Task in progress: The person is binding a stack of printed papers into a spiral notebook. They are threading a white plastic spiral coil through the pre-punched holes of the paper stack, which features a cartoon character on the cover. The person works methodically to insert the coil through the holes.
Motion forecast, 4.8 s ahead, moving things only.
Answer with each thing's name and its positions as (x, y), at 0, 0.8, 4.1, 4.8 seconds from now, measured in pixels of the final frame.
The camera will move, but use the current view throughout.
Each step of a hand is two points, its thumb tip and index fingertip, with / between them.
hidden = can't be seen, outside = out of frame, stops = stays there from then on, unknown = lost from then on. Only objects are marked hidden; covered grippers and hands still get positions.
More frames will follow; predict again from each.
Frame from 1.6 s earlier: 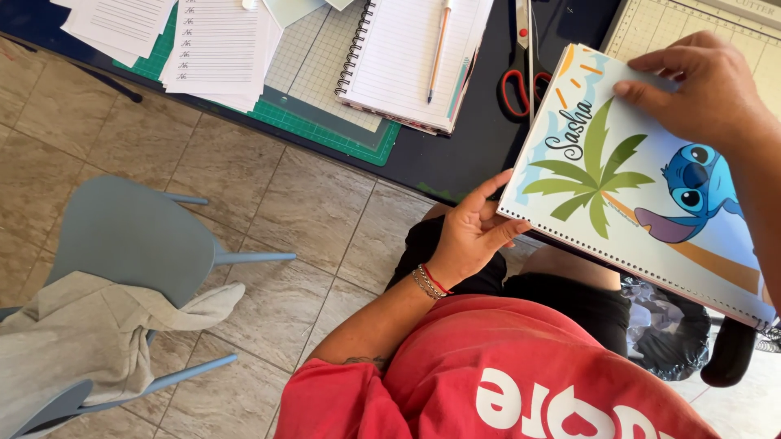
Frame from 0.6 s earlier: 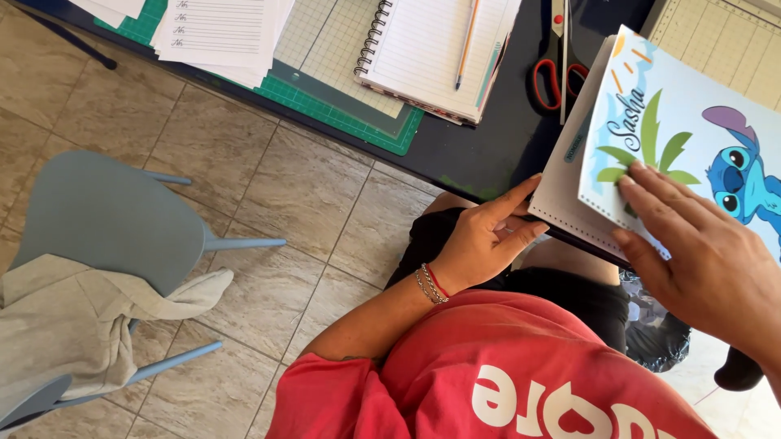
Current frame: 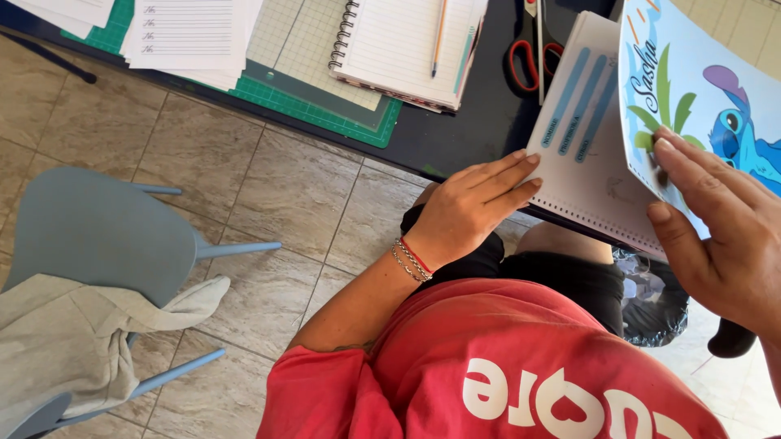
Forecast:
punched paper stack with Stitch cartoon cover: (677, 140) (692, 151) (756, 156) (738, 157)
left hand: (516, 191)/(538, 183) (521, 203)/(521, 195) (635, 246)/(656, 219) outside
right hand: (653, 211)/(662, 145) (571, 236)/(574, 180) outside outside

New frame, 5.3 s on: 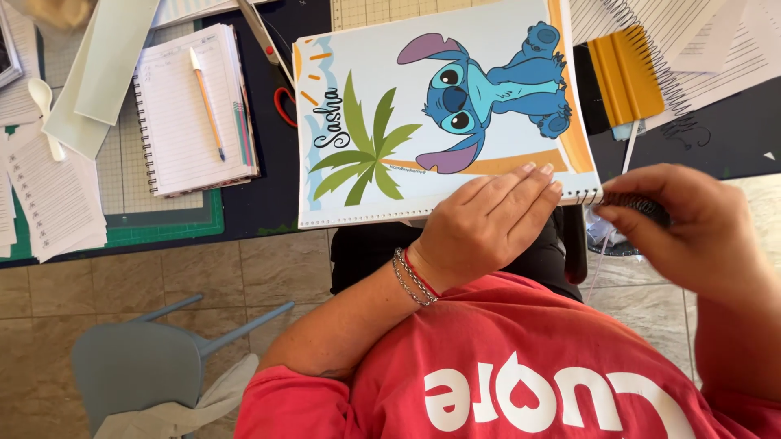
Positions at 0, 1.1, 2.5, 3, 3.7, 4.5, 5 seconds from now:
punched paper stack with Stitch cartoon cover: (442, 118) (399, 101) (395, 81) (396, 78) (402, 77) (395, 80) (409, 123)
dark plastic spiral binding coil: (628, 204) (651, 83) (626, 68) (627, 63) (663, 61) (663, 65) (599, 188)
left hand: (544, 200)/(556, 186) (546, 120)/(562, 108) (549, 99)/(546, 106) (551, 95)/(537, 109) (545, 92)/(546, 101) (547, 102)/(535, 114) (525, 181)/(528, 183)
right hand: (605, 216)/(614, 191) (633, 87)/(629, 55) (609, 78)/(610, 43) (606, 74)/(611, 39) (617, 50)/(612, 34) (606, 82)/(618, 38) (566, 192)/(575, 162)

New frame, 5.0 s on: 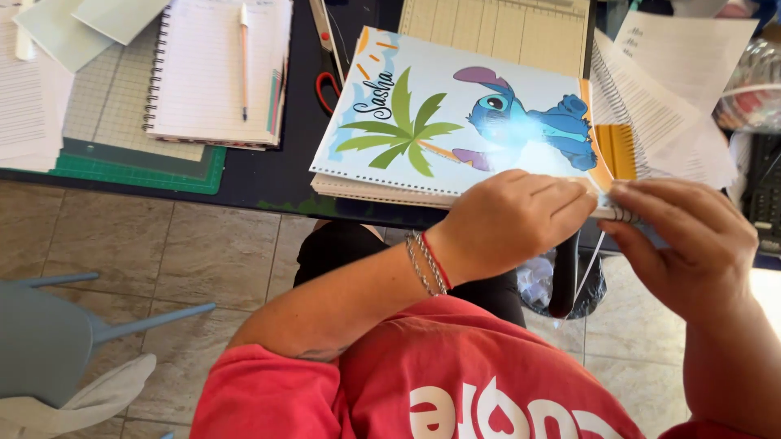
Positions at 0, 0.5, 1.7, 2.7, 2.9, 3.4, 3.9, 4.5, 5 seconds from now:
punched paper stack with Stitch cartoon cover: (470, 128) (466, 126) (459, 107) (459, 105) (461, 107) (499, 131) (479, 113) (456, 114) (453, 110)
dark plastic spiral binding coil: (633, 218) (609, 225) (648, 186) (645, 184) (648, 189) (624, 194) (602, 199) (607, 201) (619, 190)
left hand: (576, 199)/(581, 200) (569, 208)/(580, 206) (557, 175)/(590, 180) (567, 174)/(586, 181) (563, 175)/(586, 185) (589, 216)/(614, 185) (548, 223)/(586, 176) (549, 191)/(572, 189) (559, 176)/(606, 144)
right hand: (602, 218)/(618, 193) (590, 228)/(597, 207) (627, 180)/(627, 169) (626, 182)/(630, 166) (622, 180)/(632, 172) (626, 210)/(626, 185) (593, 214)/(596, 189) (593, 199)/(599, 191) (604, 187)/(603, 175)

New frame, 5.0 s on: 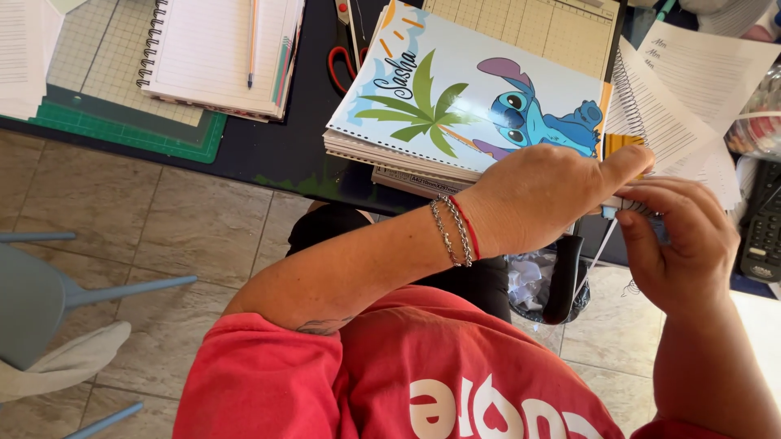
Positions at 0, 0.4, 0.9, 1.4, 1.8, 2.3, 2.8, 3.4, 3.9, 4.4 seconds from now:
punched paper stack with Stitch cartoon cover: (478, 107) (476, 107) (475, 107) (475, 111) (475, 110) (475, 112) (475, 110) (477, 110) (531, 122) (548, 112)
dark plastic spiral binding coil: (641, 209) (631, 211) (634, 209) (632, 218) (626, 222) (627, 215) (617, 212) (632, 219) hidden hidden
left hand: (579, 188)/(634, 160) (571, 189)/(625, 171) (563, 191)/(637, 165) (564, 194)/(638, 172) (573, 196)/(630, 182) (570, 196)/(636, 176) (561, 192)/(639, 171) (567, 193)/(641, 177) (607, 219)/(638, 187) (579, 211)/(611, 180)
right hand: (626, 204)/(626, 192) (615, 208)/(624, 198) (625, 207)/(630, 191) (616, 208)/(626, 199) (609, 209)/(620, 209) (605, 222)/(619, 193) (614, 212)/(618, 195) (617, 207)/(631, 201) (634, 225)/(636, 198) (621, 222)/(618, 192)

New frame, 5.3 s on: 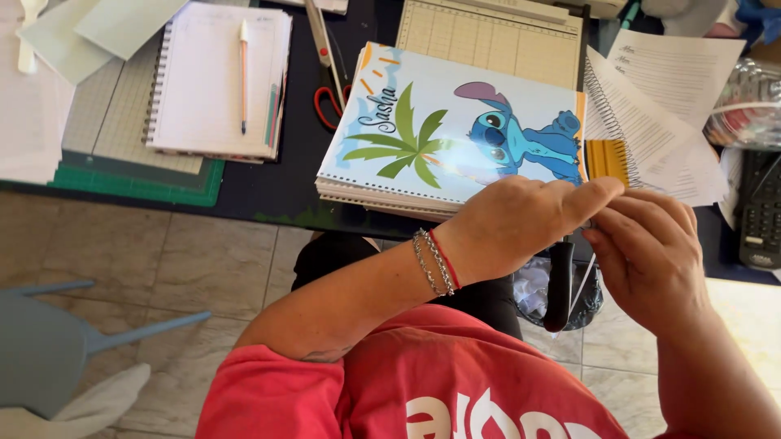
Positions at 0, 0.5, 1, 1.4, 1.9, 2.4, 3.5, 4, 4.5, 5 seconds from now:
left hand: (558, 202)/(608, 186) (554, 205)/(616, 177) (562, 202)/(624, 175) (560, 201)/(615, 185) (561, 207)/(612, 193) (527, 206)/(529, 225) (540, 196)/(543, 207) (542, 193)/(547, 203) (539, 195)/(544, 211) (542, 197)/(547, 211)
right hand: (592, 226)/(589, 210) (589, 217)/(589, 213) (593, 212)/(597, 213) (585, 224)/(598, 215) (583, 229)/(590, 207) (579, 226)/(581, 217) (586, 218)/(593, 193) (582, 208)/(588, 196) (577, 214)/(592, 188) (589, 209)/(588, 203)

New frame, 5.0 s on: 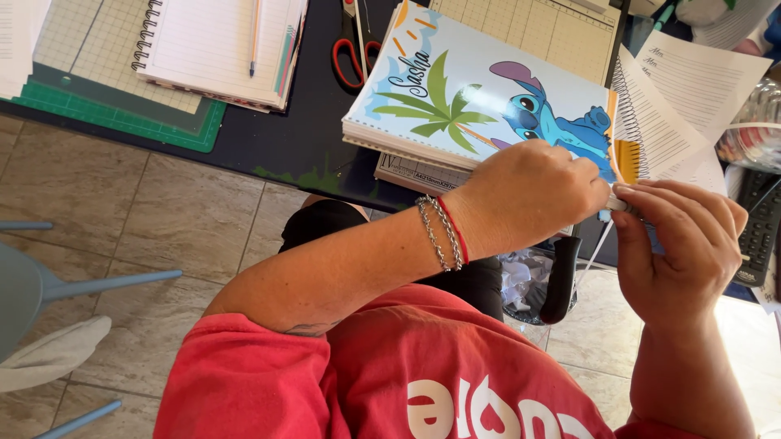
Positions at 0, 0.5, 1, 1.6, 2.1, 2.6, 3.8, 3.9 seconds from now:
punched paper stack with Stitch cartoon cover: (488, 106) (492, 110) (494, 120) stops
dark plastic spiral binding coil: (635, 212) (626, 219) (589, 240) stops
left hand: (569, 185)/(573, 200) (579, 187)/(575, 204) (573, 220)/(570, 213) (574, 223)/(571, 214) (575, 217)/(569, 214) (572, 224)/(578, 214) (568, 220)/(569, 218) (570, 220)/(570, 219)
right hand: (623, 201)/(622, 196) (614, 217)/(630, 204) (588, 236)/(593, 234) (583, 233)/(594, 233) (592, 236)/(592, 233) (583, 237)/(598, 237) (584, 233)/(587, 229) (587, 233)/(587, 229)

